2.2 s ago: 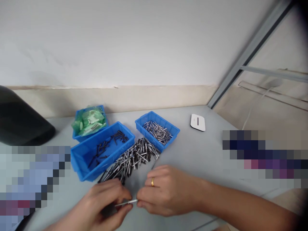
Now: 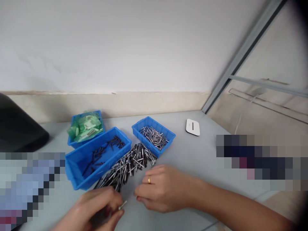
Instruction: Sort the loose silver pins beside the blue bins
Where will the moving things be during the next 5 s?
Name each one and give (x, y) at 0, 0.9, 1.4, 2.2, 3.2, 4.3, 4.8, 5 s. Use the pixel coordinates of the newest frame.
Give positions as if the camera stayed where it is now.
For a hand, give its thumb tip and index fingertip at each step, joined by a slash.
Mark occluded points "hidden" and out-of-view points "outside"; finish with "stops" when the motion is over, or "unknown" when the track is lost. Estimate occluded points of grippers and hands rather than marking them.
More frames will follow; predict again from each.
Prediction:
silver pin: (122, 205) (122, 205) (125, 202) (125, 203) (125, 193) (128, 198) (127, 204) (129, 200)
left hand: (118, 207)/(120, 212) (123, 205)/(126, 208) (123, 206)/(129, 208) (123, 205)/(125, 209) (121, 198)/(122, 196) (120, 205)/(124, 206) (122, 207)/(129, 210) (121, 203)/(127, 207)
right hand: (141, 198)/(145, 197) (139, 205)/(142, 199) (138, 214)/(137, 207) (137, 199)/(144, 196) (138, 193)/(145, 190) (140, 199)/(149, 197) (140, 205)/(140, 198) (140, 213)/(139, 203)

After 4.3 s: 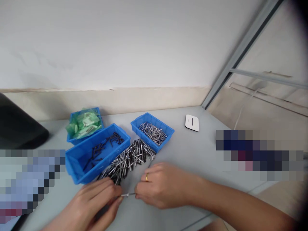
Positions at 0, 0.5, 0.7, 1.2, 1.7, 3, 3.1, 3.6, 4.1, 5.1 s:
silver pin: (127, 195) (126, 201) (127, 197) (126, 194) hidden hidden hidden hidden hidden hidden
silver pin: hidden hidden hidden hidden hidden hidden hidden (120, 207) (116, 199) (117, 206)
left hand: (118, 202)/(123, 203) (121, 204)/(128, 207) (120, 201)/(126, 204) (119, 199)/(124, 204) (118, 201)/(127, 185) (119, 203)/(129, 196) (121, 201)/(130, 188) (117, 208)/(124, 214) (117, 200)/(122, 208) (110, 207)/(118, 206)
right hand: (139, 196)/(147, 194) (137, 202)/(138, 195) (138, 210)/(137, 200) (138, 212)/(140, 200) (145, 178)/(148, 172) (143, 199)/(144, 202) (142, 218)/(142, 218) (125, 220)/(131, 213) (132, 193)/(138, 192) (128, 205)/(138, 199)

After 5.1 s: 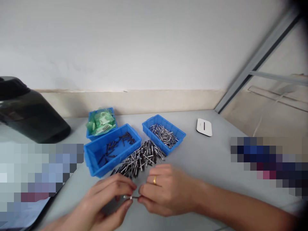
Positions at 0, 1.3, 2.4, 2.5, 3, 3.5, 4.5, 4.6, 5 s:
silver pin: (131, 198) (139, 186) (133, 189) (132, 195) (133, 195) (133, 190) (137, 190) (131, 192) (137, 193)
left hand: (125, 197)/(133, 197) (135, 185)/(136, 187) (135, 194)/(139, 194) (135, 194)/(138, 196) (133, 197)/(134, 202) (133, 190)/(134, 191) (133, 191)/(133, 198) (132, 193)/(134, 196) (133, 199)/(131, 208)
right hand: (141, 199)/(150, 194) (146, 185)/(142, 181) (142, 193)/(152, 192) (142, 195)/(152, 193) (147, 188)/(136, 182) (145, 190)/(147, 187) (147, 186)/(150, 187) (147, 188)/(150, 190) (146, 192)/(136, 186)

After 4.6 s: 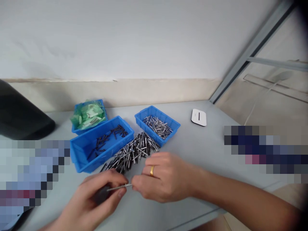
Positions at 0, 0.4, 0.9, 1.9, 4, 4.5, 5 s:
silver pin: (121, 187) (128, 188) (125, 203) (138, 162) hidden hidden hidden
dark-tipped pin: hidden hidden hidden hidden hidden (135, 175) (131, 190)
left hand: (123, 188)/(125, 190) (124, 193)/(121, 202) (122, 202)/(118, 210) (117, 184)/(123, 193) unknown
right hand: (138, 182)/(142, 183) (137, 186)/(126, 181) (136, 194)/(134, 195) (142, 182)/(149, 175) (155, 158)/(153, 164) (142, 186)/(141, 187) (136, 198)/(136, 201)

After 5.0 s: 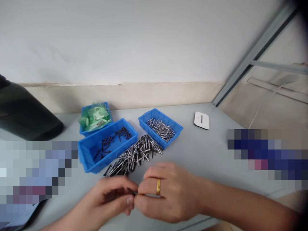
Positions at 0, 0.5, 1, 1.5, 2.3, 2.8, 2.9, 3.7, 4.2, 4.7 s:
dark-tipped pin: (135, 192) (135, 189) (134, 187) (133, 184) (130, 198) hidden hidden hidden hidden (121, 175)
left hand: (134, 195)/(137, 200) (131, 209)/(132, 212) (129, 212)/(131, 209) (133, 189)/(131, 193) (132, 191)/(133, 198) (133, 195)/(131, 203) (132, 194)/(132, 202) (131, 195)/(133, 202) (123, 213)/(131, 212) (114, 180)/(118, 178)
right hand: (140, 200)/(140, 203) (140, 208)/(132, 194) (140, 199)/(141, 200) (144, 185)/(151, 188) (142, 194)/(137, 194) (141, 193)/(144, 193) (142, 193)/(144, 193) (143, 197)/(138, 195) (140, 220)/(143, 212) (148, 180)/(146, 180)

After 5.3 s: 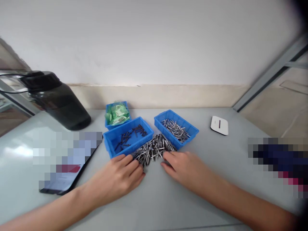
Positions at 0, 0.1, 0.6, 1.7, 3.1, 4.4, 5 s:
silver pin: hidden hidden (165, 148) (144, 183) (143, 176) (143, 171) (151, 177)
left hand: (142, 171)/(137, 173) (140, 170)/(134, 174) (139, 172)/(146, 164) (147, 182)/(155, 182) (145, 178)/(148, 184) (143, 176)/(145, 180) (148, 177)/(148, 183)
right hand: (165, 162)/(170, 164) (164, 161)/(169, 164) (170, 151)/(173, 156) (157, 185)/(164, 183) (159, 185)/(166, 185) (159, 184)/(163, 176) (159, 177)/(165, 178)

